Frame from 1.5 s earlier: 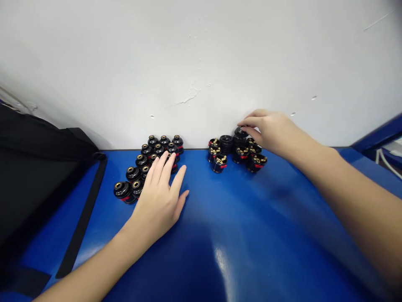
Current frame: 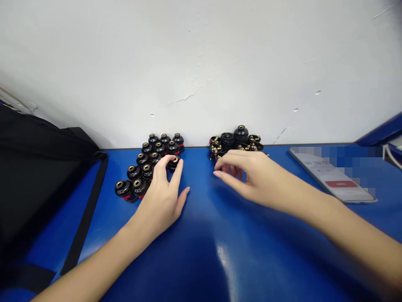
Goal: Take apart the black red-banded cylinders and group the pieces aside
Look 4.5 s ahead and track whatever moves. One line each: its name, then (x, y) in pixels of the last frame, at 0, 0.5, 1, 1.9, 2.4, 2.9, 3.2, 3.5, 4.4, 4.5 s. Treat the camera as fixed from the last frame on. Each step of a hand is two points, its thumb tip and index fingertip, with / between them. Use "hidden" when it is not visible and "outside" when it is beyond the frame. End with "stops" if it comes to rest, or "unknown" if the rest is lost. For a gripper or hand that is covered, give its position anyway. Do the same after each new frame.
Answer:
black red-banded cylinder body: (174, 165) (176, 171) (198, 188) (201, 189) stops
black threaded ring: hidden hidden (202, 191) (209, 189) (210, 193) (212, 191) (212, 191) (213, 189) (214, 188) (212, 192)
black domed cap with brass insert: (175, 160) (177, 166) (192, 181) (192, 188) (191, 190) (193, 190) (190, 190) (192, 189) (193, 189) (189, 189)
left hand: (185, 186)/(186, 160) (184, 184)/(189, 164) (192, 188)/(200, 177) (197, 194)/(201, 185) (197, 192)/(199, 188) (200, 196)/(204, 185) (200, 193)/(199, 190) (200, 196)/(203, 184) (201, 196)/(201, 183) (197, 189)/(198, 188)
right hand: (219, 172)/(216, 174) (216, 187)/(215, 190) (209, 199)/(205, 183) (207, 199)/(205, 191) (209, 201)/(205, 189) (210, 189)/(210, 189) (208, 205)/(205, 178) (210, 192)/(208, 183) (211, 191)/(206, 183) (211, 201)/(207, 186)

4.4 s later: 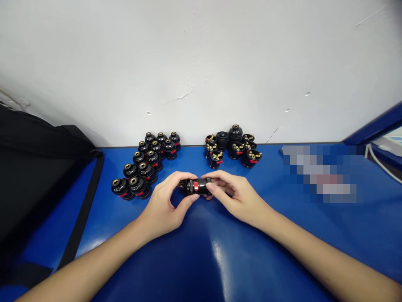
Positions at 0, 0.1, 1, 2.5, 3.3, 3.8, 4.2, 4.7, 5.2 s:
left hand: (196, 193)/(196, 181) (192, 186)/(193, 185) (192, 186)/(194, 179) (190, 183)/(191, 184) (194, 191)/(195, 177) (193, 190)/(193, 176) (192, 186)/(191, 176) stops
right hand: (206, 188)/(201, 181) (205, 198)/(201, 183) (206, 189)/(201, 177) (205, 194)/(201, 182) (205, 193)/(205, 166) (205, 195)/(203, 168) (206, 193)/(202, 180) (206, 194)/(202, 175) (207, 192)/(205, 177)

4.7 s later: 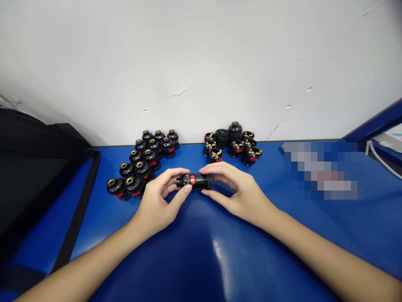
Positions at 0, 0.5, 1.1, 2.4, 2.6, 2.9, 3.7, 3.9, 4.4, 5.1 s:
black red-banded cylinder body: (199, 181) (198, 180) (195, 181) (198, 184) (198, 184) (198, 182) (200, 186) (198, 190) (198, 185) (199, 186)
black threaded ring: (209, 181) (209, 180) (213, 167) (222, 132) stops
black domed cap with brass insert: (183, 180) (183, 180) (180, 180) (183, 183) (183, 183) (184, 182) (183, 187) (179, 189) (180, 185) (181, 185)
left hand: (191, 185)/(189, 174) (191, 184)/(189, 174) (189, 178)/(187, 177) (191, 182)/(189, 181) (192, 182)/(189, 180) (191, 182)/(189, 177) (191, 190)/(192, 187) (185, 180)/(182, 195) (188, 180)/(188, 188) (189, 177)/(189, 184)
right hand: (205, 193)/(201, 174) (206, 191)/(204, 176) (216, 176)/(214, 177) (221, 130)/(220, 131) (221, 132)/(220, 131) (216, 130)/(216, 132) (194, 187)/(192, 192) (194, 199)/(187, 184) (199, 195)/(195, 182) (199, 195)/(194, 182)

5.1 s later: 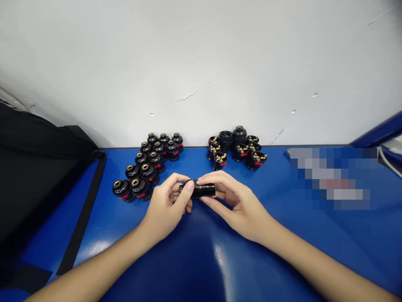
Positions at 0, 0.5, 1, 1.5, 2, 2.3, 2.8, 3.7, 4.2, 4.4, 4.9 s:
black red-banded cylinder body: (204, 190) (206, 185) (207, 184) (231, 177) (235, 165) (231, 161) (228, 152) stops
black domed cap with brass insert: (185, 188) (183, 186) (182, 180) (183, 179) (183, 180) (184, 181) (190, 182) (199, 193) (203, 189) (199, 187) (195, 180)
left hand: (194, 181)/(193, 188) (192, 179)/(190, 186) (191, 178)/(188, 175) (192, 179)/(189, 176) (193, 180)/(189, 177) (194, 181)/(191, 177) (199, 190)/(193, 175) (204, 201)/(204, 184) (199, 200)/(198, 178) (198, 195)/(198, 182) (190, 188)/(200, 184)
right hand: (204, 198)/(199, 186) (207, 195)/(225, 202) (205, 195)/(205, 172) (232, 180)/(223, 172) (239, 166)/(233, 162) (239, 166)/(232, 160) (234, 170)/(229, 155) (213, 199)/(197, 191) (215, 192)/(202, 183) (212, 192)/(203, 187) (215, 193)/(208, 190)

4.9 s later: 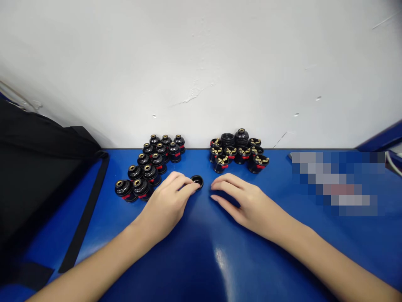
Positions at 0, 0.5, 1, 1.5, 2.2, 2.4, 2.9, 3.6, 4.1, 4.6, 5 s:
black domed cap with brass insert: (197, 182) (197, 158) (208, 150) stops
black red-banded cylinder: (175, 153) (175, 153) (175, 153) (178, 155) (183, 158) (186, 160) (204, 187) (203, 191) (202, 191) (202, 192) (203, 189)
left hand: (192, 190)/(201, 186) (190, 167)/(194, 167) (202, 157)/(205, 157) (182, 151)/(188, 151) (182, 164)/(193, 157) (187, 166)/(198, 160) (202, 192)/(201, 178) (205, 194)/(204, 191) (208, 194)/(203, 192) (207, 190)/(202, 191) (205, 191)/(203, 188)
right hand: (216, 195)/(210, 192) (222, 201)/(211, 192) (222, 201)/(210, 190) (222, 201)/(210, 192) (223, 201)/(210, 192) (221, 196)/(210, 190) (216, 197)/(212, 181) (211, 198)/(210, 191) (212, 198)/(210, 191) (213, 204)/(207, 185) (214, 201)/(211, 182)

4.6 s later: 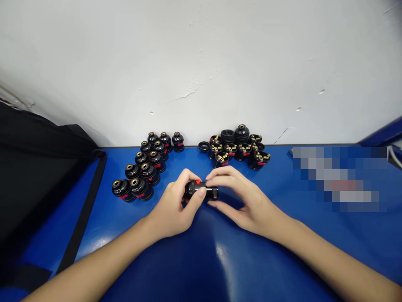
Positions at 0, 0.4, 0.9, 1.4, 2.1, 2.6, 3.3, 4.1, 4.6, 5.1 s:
black red-banded cylinder: (201, 191) (201, 187) (202, 186) (202, 186) (205, 188) (205, 186) (201, 187) (204, 183) (204, 182) (200, 184)
black threaded ring: (215, 193) (216, 189) (216, 187) (216, 187) (220, 189) (221, 187) (217, 190) (221, 184) (221, 183) (218, 185)
left hand: (206, 188)/(202, 190) (205, 190)/(203, 186) (205, 191)/(204, 183) (205, 191)/(204, 183) (207, 196)/(206, 182) (206, 195)/(207, 180) (201, 182)/(199, 185) (203, 188)/(204, 179) (201, 186)/(203, 179) (197, 179)/(199, 180)
right hand: (213, 202)/(206, 183) (214, 199)/(211, 180) (214, 195)/(213, 173) (214, 197)/(211, 182) (216, 189)/(209, 183) (218, 188)/(210, 181) (216, 197)/(212, 182) (219, 189)/(212, 175) (217, 192)/(212, 176) (216, 194)/(212, 178)

